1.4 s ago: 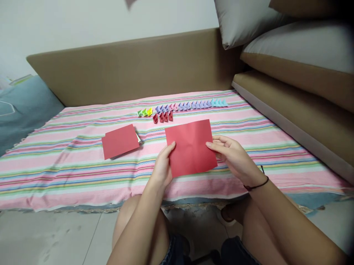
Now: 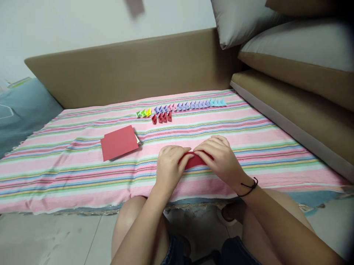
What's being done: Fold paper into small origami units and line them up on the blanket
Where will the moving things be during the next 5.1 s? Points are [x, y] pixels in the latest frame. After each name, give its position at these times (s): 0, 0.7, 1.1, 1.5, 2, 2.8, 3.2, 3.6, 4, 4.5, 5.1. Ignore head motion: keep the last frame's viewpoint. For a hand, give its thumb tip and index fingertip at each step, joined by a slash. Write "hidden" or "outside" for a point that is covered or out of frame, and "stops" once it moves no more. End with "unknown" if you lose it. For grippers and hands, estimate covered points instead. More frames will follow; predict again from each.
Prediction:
red paper sheet: [193, 160] [189, 155] [193, 158] [193, 147] [191, 156] [192, 157] [191, 152] [190, 143] [189, 151] [184, 155] [186, 162]
left hand: [192, 155]/[192, 152] [180, 151]/[185, 151] [187, 154]/[191, 153] [162, 144]/[167, 143] [185, 153]/[187, 154] [185, 154]/[188, 155] [178, 151]/[182, 151] [174, 144]/[180, 148] [180, 150]/[181, 156] [175, 150]/[177, 154] [179, 158]/[183, 158]
right hand: [197, 151]/[195, 155] [201, 151]/[199, 145] [196, 152]/[195, 157] [207, 144]/[204, 149] [199, 151]/[195, 152] [197, 154]/[196, 155] [203, 149]/[201, 153] [205, 141]/[199, 143] [195, 147]/[193, 150] [190, 149]/[188, 153] [187, 155]/[186, 160]

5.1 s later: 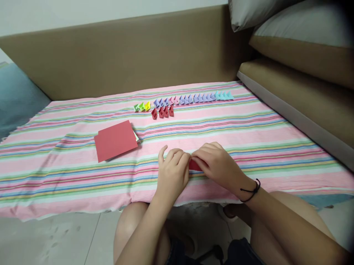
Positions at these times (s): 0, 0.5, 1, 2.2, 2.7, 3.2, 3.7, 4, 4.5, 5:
red paper sheet: [194, 164] [187, 156] [196, 149] [183, 155] [190, 155] [193, 153] [195, 150] [195, 158] [194, 167] [195, 167]
left hand: [186, 160]/[190, 160] [174, 155]/[179, 154] [156, 150]/[160, 148] [177, 155]/[180, 157] [179, 153]/[180, 151] [190, 158]/[186, 150] [193, 163]/[189, 146] [192, 164]/[191, 153] [191, 170]/[194, 159] [198, 185]/[194, 160]
right hand: [195, 157]/[193, 162] [206, 151]/[203, 153] [219, 142]/[215, 143] [217, 142]/[213, 142] [197, 155]/[201, 163] [200, 151]/[200, 159] [202, 147]/[199, 153] [205, 146]/[203, 142] [196, 163]/[189, 153] [197, 169]/[191, 153]

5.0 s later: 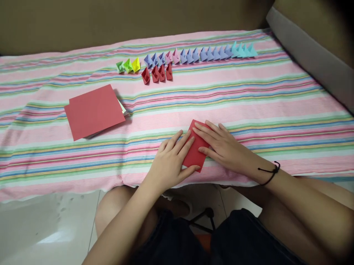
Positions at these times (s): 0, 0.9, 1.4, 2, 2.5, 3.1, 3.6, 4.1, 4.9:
red paper sheet: [197, 146] [196, 145] [199, 144] hidden hidden [238, 128] [226, 131] [226, 134] [222, 135]
right hand: [199, 149]/[192, 130] [208, 156]/[199, 155] [206, 158]/[201, 160] unknown

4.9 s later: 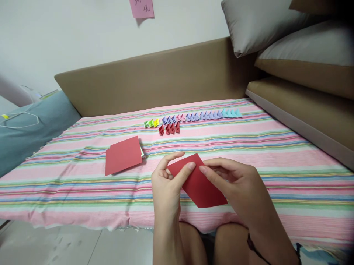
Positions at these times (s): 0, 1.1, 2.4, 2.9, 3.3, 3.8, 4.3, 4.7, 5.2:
red paper sheet: [199, 182] [201, 195] [203, 182] [204, 180] [202, 181] [201, 182] [203, 184] stops
left hand: [195, 162]/[183, 154] [199, 163]/[188, 156] [200, 163]/[194, 157] [193, 160]/[190, 156] [191, 158]/[194, 158] [187, 156]/[187, 148] [186, 156]/[184, 148] [184, 156]/[187, 151] [186, 157]/[188, 153]
right hand: [202, 168]/[198, 169] [203, 167]/[200, 171] [212, 160]/[209, 161] [211, 161]/[209, 162] [208, 163]/[207, 164] stops

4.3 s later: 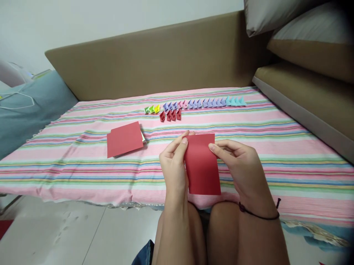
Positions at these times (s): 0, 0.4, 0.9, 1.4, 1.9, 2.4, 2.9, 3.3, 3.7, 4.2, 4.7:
left hand: [188, 138]/[186, 130] [186, 138]/[189, 133] [187, 139]/[190, 136] [192, 145]/[191, 132] [194, 152]/[190, 132] [188, 141]/[187, 141] [183, 147]/[179, 142] [191, 154]/[192, 151] [191, 153]/[192, 151] [192, 156]/[192, 151] [195, 166]/[194, 152]

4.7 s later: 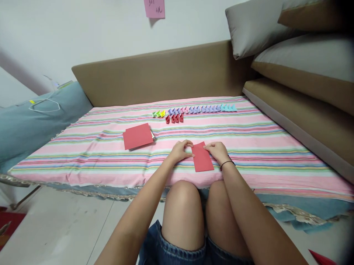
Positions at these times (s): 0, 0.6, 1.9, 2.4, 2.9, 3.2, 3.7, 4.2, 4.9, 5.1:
left hand: [195, 157]/[194, 145] [193, 154]/[194, 146] [195, 175]/[194, 145] [191, 148]/[195, 146] [197, 157]/[194, 146] [198, 165]/[195, 146] [196, 152]/[195, 146] [198, 167]/[195, 146] [196, 158]/[194, 146] [196, 173]/[194, 146]

